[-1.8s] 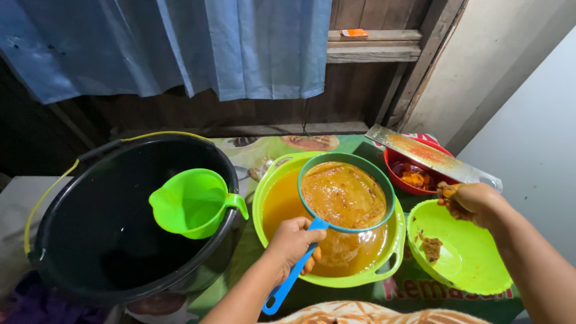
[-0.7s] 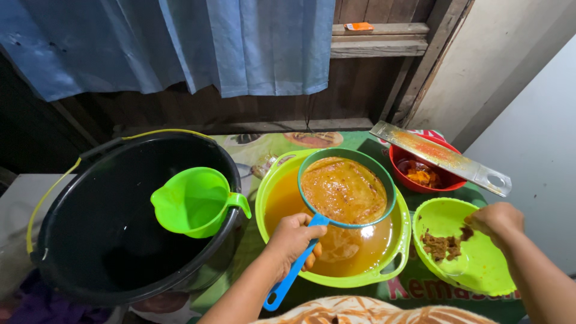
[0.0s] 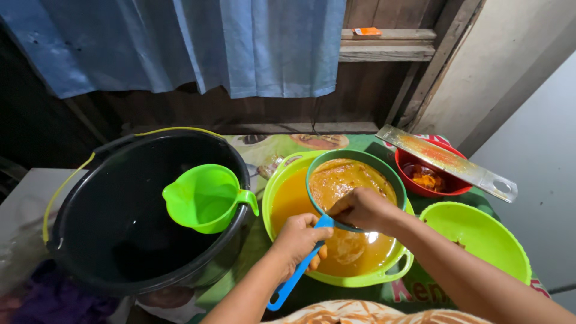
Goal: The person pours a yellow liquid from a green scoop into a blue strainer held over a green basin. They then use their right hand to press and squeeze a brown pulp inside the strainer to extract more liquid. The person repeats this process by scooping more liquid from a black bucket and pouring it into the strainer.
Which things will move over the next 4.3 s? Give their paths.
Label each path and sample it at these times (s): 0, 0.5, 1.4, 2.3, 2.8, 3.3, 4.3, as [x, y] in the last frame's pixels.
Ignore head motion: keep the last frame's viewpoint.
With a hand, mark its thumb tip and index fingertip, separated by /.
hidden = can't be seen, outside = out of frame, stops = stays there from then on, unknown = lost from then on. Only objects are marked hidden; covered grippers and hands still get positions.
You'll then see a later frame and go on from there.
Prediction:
green strainer with blue handle: [355, 189] [352, 189] [347, 195] [325, 184] [408, 147] [455, 151] [441, 154]
left hand: [330, 231]/[326, 234] [331, 232]/[325, 235] [321, 238]/[322, 239] [322, 235]/[323, 232] [372, 225]/[368, 217] [351, 229]/[342, 220] [279, 199]/[256, 201]
right hand: [341, 223]/[330, 216] [344, 216]/[337, 210] [465, 205]/[455, 196] [342, 217]/[333, 227] [414, 185]/[405, 187] [440, 161]/[429, 157] [315, 211]/[311, 211]

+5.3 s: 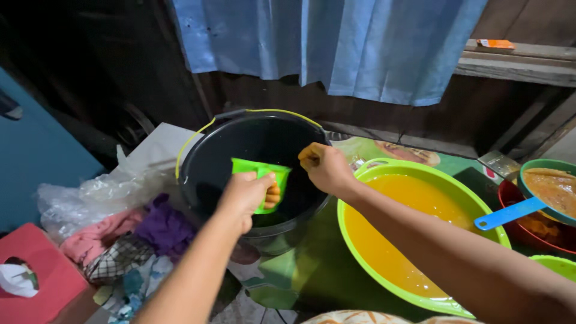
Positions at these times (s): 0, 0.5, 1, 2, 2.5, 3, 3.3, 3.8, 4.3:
green plastic scoop: [261, 183] [245, 181] [263, 203] [321, 146] [482, 217] [567, 274] outside outside outside
clump of brown pulp: [546, 313] [546, 313] [546, 313] [546, 313] [546, 313] [546, 313] [546, 313] [546, 313] outside
left hand: [274, 175]/[275, 186] [253, 190]/[248, 186] [269, 181]/[259, 190] [288, 122]/[286, 124] [449, 186]/[446, 191] [572, 251]/[542, 255] outside/[569, 263] outside outside
right hand: [304, 161]/[301, 156] [299, 170]/[304, 166] [306, 165]/[305, 163] [445, 169]/[435, 172] outside/[574, 253] [553, 284]/[525, 270] [553, 267]/[529, 262] [512, 273]/[516, 272] [555, 294]/[558, 294]

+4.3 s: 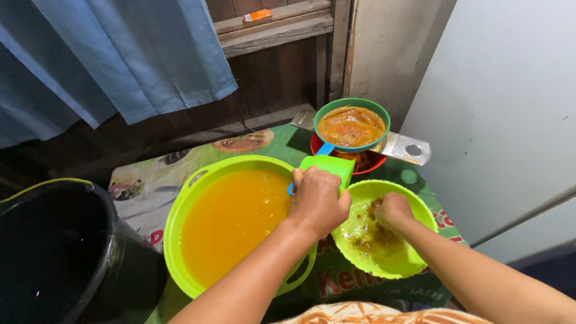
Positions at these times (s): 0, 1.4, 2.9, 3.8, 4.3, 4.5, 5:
green plastic scoop: [328, 172] [284, 176] [103, 263] [60, 212] [221, 216] [294, 227] [355, 227]
clump of brown pulp: [380, 232] [365, 244] stops
left hand: [346, 193]/[336, 195] [297, 190]/[285, 199] [95, 246]/[95, 250] [4, 210]/[7, 213] [170, 213]/[174, 210] [262, 216]/[264, 221] [354, 216]/[338, 229]
right hand: [373, 209]/[377, 207] [343, 211]/[340, 207] [91, 238]/[81, 239] [167, 200]/[164, 188] [335, 182]/[333, 175] [363, 196]/[359, 191] [374, 215]/[359, 211]

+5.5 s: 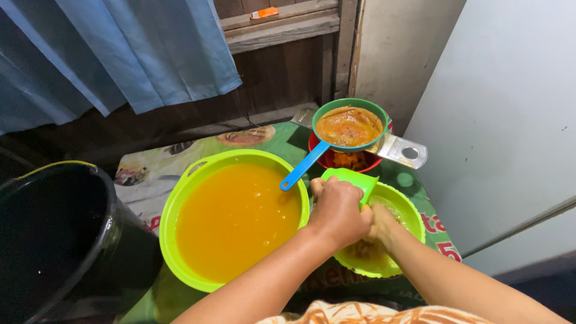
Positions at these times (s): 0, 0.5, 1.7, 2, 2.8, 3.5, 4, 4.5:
green plastic scoop: [350, 187] [330, 176] [271, 175] [276, 174] [280, 173] [273, 176] stops
clump of brown pulp: [364, 248] [373, 238] [368, 225] [369, 231] [373, 229] [368, 233] [369, 227] [368, 223]
left hand: [367, 210]/[356, 209] [343, 198]/[332, 200] [255, 174]/[248, 193] [260, 173]/[254, 192] [264, 173]/[258, 190] [257, 176]/[252, 194] [253, 177]/[248, 195] [253, 178]/[248, 196]
right hand: [350, 195]/[341, 191] [357, 231]/[359, 207] [364, 245]/[359, 225] [376, 246]/[372, 244] [371, 249]/[373, 225] [362, 225]/[353, 221] [370, 229]/[370, 233] [367, 221]/[357, 218]

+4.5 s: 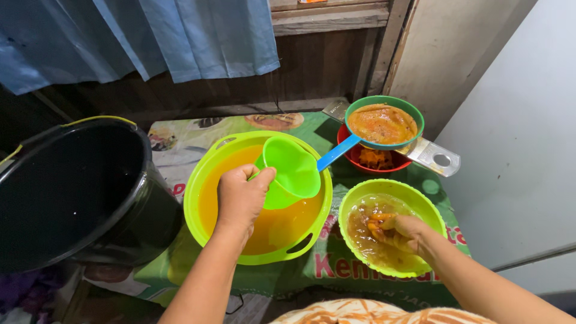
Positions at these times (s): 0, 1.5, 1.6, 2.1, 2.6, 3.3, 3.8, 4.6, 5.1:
green plastic scoop: [288, 172] [289, 178] [289, 177] [292, 177] [297, 178] [299, 181] [294, 181] [297, 182] [288, 183]
clump of brown pulp: [382, 226] [386, 234] [386, 234] [378, 234] [386, 231] [386, 228] [391, 241] [376, 242] [380, 230]
left hand: [271, 171]/[265, 189] [271, 177]/[264, 196] [271, 177]/[263, 195] [275, 176]/[268, 195] [279, 177]/[273, 194] [282, 179]/[277, 196] [277, 180]/[270, 199] [278, 181]/[273, 199] [270, 182]/[264, 200]
right hand: [380, 224]/[370, 219] [386, 184]/[382, 185] [380, 211]/[375, 205] [373, 246]/[364, 237] [374, 218]/[372, 222] [383, 219]/[383, 212] [394, 162]/[390, 164] [371, 240]/[358, 233] [377, 227]/[371, 224]

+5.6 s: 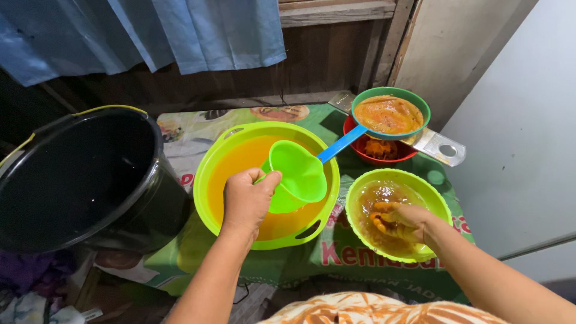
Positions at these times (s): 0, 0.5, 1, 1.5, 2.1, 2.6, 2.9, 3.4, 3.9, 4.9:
left hand: [277, 174]/[271, 193] [277, 174]/[271, 192] [271, 174]/[263, 192] [273, 172]/[265, 189] [282, 172]/[275, 188] [287, 171]/[282, 188] [287, 170]/[281, 186] [286, 170]/[281, 187] [287, 170]/[281, 187] [282, 168]/[275, 185]
right hand: [382, 213]/[374, 206] [390, 226]/[388, 218] [398, 151]/[396, 149] [383, 191]/[381, 187] [381, 247]/[373, 235] [384, 221]/[378, 216] [380, 210]/[376, 214] [385, 224]/[378, 217] [388, 227]/[380, 208] [398, 176]/[394, 174]

